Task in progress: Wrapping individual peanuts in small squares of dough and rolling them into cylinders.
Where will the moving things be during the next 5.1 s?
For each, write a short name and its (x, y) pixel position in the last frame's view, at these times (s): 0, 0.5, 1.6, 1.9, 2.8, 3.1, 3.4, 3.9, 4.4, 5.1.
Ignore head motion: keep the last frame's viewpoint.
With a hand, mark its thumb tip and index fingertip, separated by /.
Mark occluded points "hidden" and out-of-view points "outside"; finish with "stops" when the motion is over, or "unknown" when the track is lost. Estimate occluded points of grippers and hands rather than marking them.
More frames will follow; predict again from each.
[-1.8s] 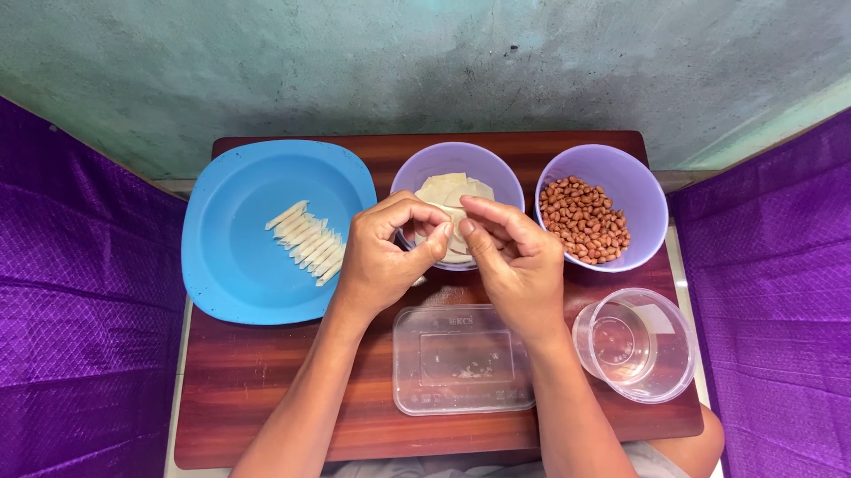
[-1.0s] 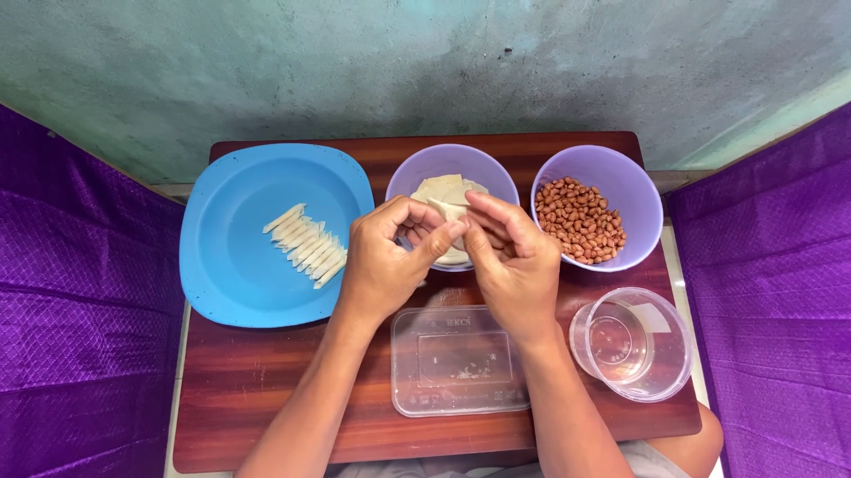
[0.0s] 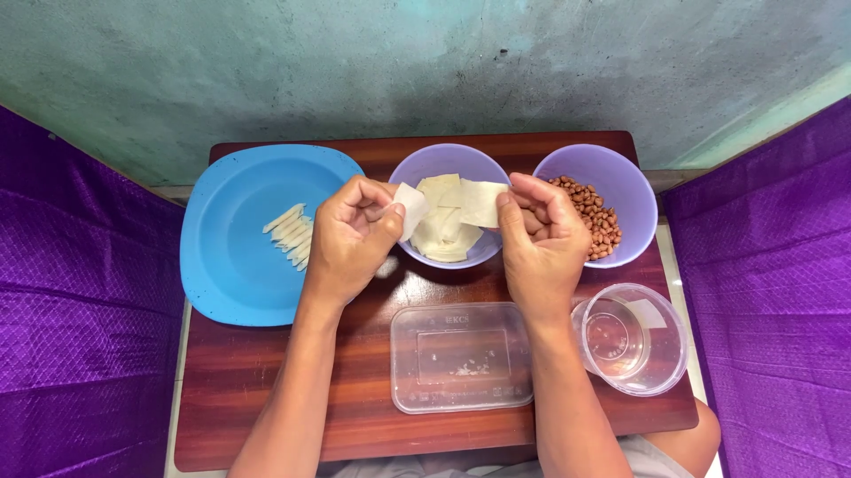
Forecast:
thin pale dough square: (408, 208) (426, 222) (443, 234) (444, 237) (448, 229) (446, 229) (444, 230) (446, 231) (452, 224) (455, 229)
left hand: (402, 209)/(394, 213) (428, 218)/(423, 174) (447, 240)/(438, 172) (433, 220)/(438, 169) (432, 219)/(442, 223) (432, 218)/(442, 222) (430, 216)/(438, 220) (438, 229)/(438, 218) (435, 225)/(442, 213) (447, 227)/(450, 206)
right hand: (506, 196)/(519, 176) (466, 211)/(471, 170) (481, 213)/(483, 170) (464, 226)/(470, 177) (469, 221)/(476, 178) (468, 222)/(475, 177) (438, 249)/(465, 179) (466, 223)/(472, 178) (467, 225)/(483, 176) (462, 230)/(483, 178)

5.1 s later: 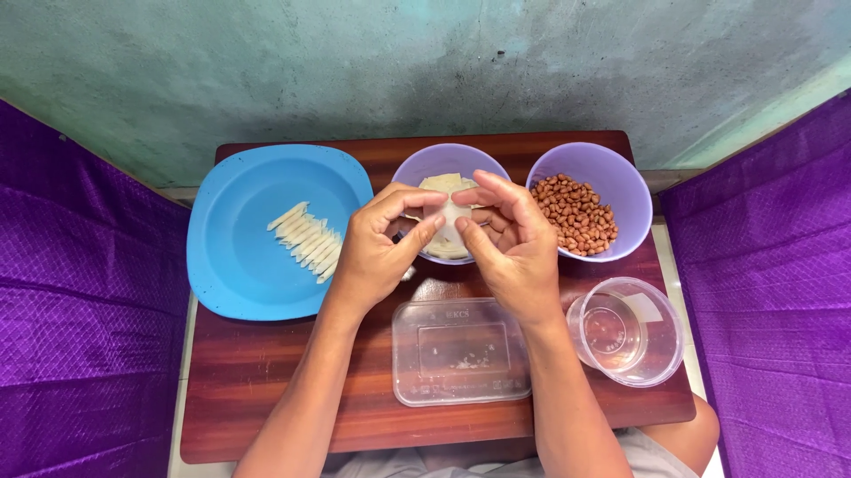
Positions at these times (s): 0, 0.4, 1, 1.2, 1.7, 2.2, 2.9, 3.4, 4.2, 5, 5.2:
thin pale dough square: (452, 220) (463, 273) (462, 348) (464, 342) stops
left hand: (444, 219)/(447, 197) (448, 277)/(451, 238) (451, 355)/(450, 328) (455, 355)/(453, 332) (459, 357)/(454, 333) (453, 346)/(452, 331) (531, 278)/(542, 265) (558, 231)/(573, 215) (557, 233)/(568, 224) stops
right hand: (459, 221)/(479, 169) (484, 272)/(509, 219) (472, 347)/(478, 319) (478, 338)/(483, 312) (483, 331)/(485, 305) (492, 328)/(500, 327) (615, 247)/(601, 229) (587, 210)/(573, 197) (612, 206)/(599, 201) (589, 226)/(601, 222) (590, 222)/(593, 218)

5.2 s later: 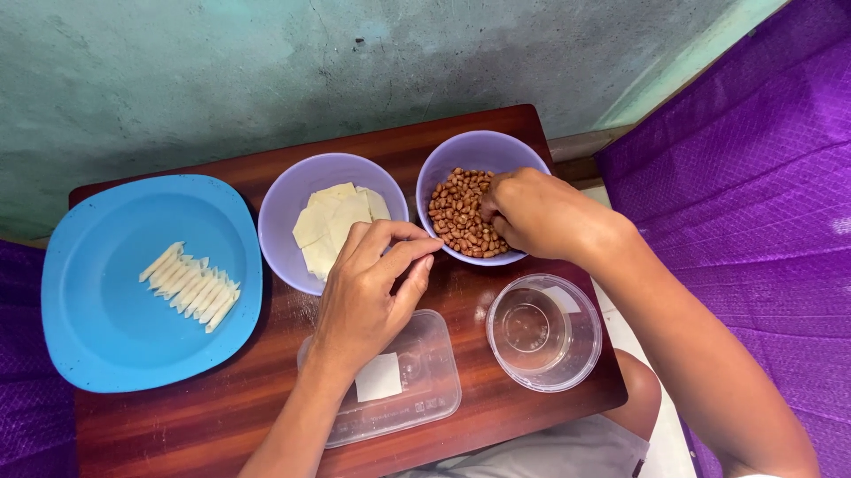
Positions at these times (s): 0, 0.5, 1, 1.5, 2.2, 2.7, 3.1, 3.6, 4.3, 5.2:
left hand: (428, 256)/(441, 247) (424, 259)/(437, 249) (357, 391)/(364, 376) (361, 404)/(358, 388) (371, 409)/(372, 396) (372, 406)/(370, 394) (367, 403)/(367, 394) (373, 398)/(370, 398) stops
right hand: (491, 221)/(497, 215) (482, 225)/(494, 221) (428, 422)/(401, 404) (412, 393)/(406, 388) (379, 398)/(373, 400) (381, 397)/(371, 394) (384, 393)/(378, 391) (380, 393)/(377, 394) (381, 397)/(379, 394) (391, 407)/(378, 408)

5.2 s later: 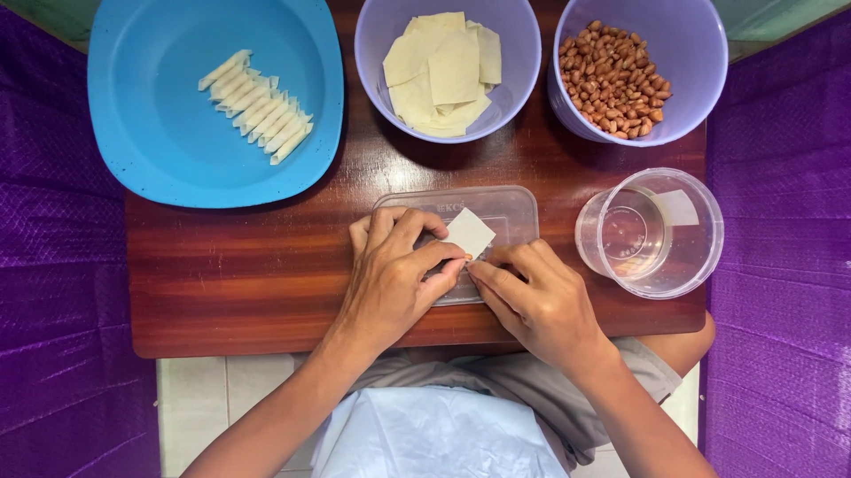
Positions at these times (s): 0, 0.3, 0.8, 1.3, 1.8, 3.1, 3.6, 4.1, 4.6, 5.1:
left hand: (462, 261)/(457, 258) (462, 263)/(458, 259) (462, 263)/(461, 253) (461, 258)/(462, 250) (464, 255)/(462, 250) (461, 253)/(455, 248) (459, 249)/(455, 246) (458, 248)/(454, 243) (458, 248)/(457, 239) (441, 244)/(442, 231)
right hand: (482, 271)/(470, 269) (480, 267)/(468, 262) (473, 257)/(476, 255) (477, 250)/(484, 257) (477, 251)/(478, 253) (473, 249)/(473, 247) (474, 246)/(472, 244) (473, 249)/(470, 244) (471, 244)/(471, 238) (469, 244)/(469, 237)

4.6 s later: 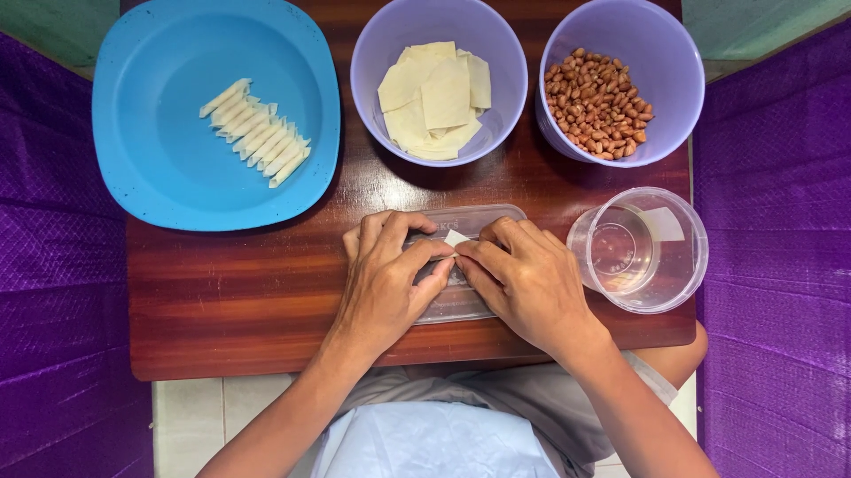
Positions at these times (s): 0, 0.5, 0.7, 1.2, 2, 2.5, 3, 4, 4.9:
thin pale dough square: (455, 243) (445, 248) (444, 249) (469, 272) (587, 292) (593, 290) (591, 290) (593, 292) (600, 308)
left hand: (451, 262)/(450, 254) (434, 259)/(435, 247) (423, 269)/(426, 258) (474, 303)/(483, 288) (586, 306)/(585, 312) (593, 305)/(591, 309) (592, 306)/(591, 309) (594, 305)/(593, 308) (598, 321)/(598, 327)
right hand: (464, 259)/(464, 252) (462, 258)/(461, 251) (461, 255)/(461, 250) (480, 289)/(489, 275) (691, 277)/(641, 259) (692, 275)/(643, 257) (689, 273)/(645, 258) (667, 325)/(650, 300) (690, 375)/(647, 330)

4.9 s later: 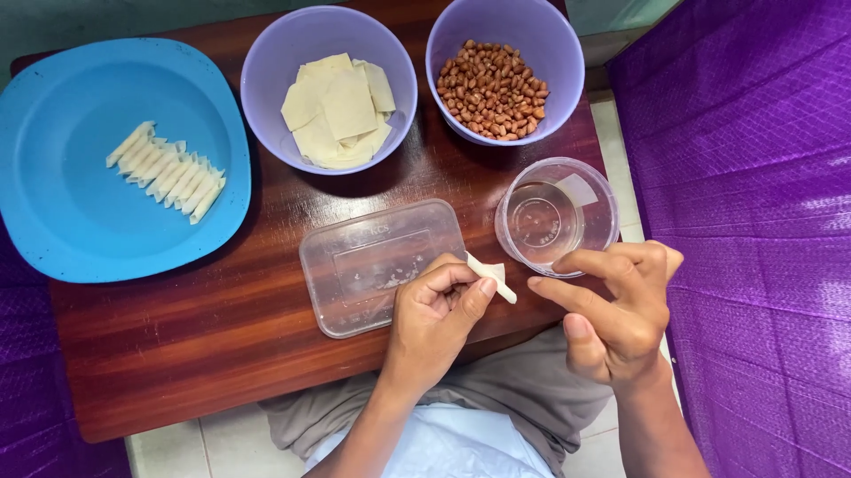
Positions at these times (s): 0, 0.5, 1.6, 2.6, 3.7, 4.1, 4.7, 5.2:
thin pale dough square: (491, 276) (488, 279) (441, 275) (51, 123) (80, 128) (87, 123) stops
left hand: (490, 288)/(493, 294) (486, 293)/(490, 295) (449, 291)/(440, 272) outside (10, 144)/outside (15, 143)/outside (25, 143)/(5, 86) (9, 149)/outside
right hand: (561, 317)/(530, 287) (545, 329)/(511, 282) (461, 298)/(476, 247) (22, 116)/outside (31, 96)/outside (30, 57)/outside (33, 81)/outside (38, 62)/outside

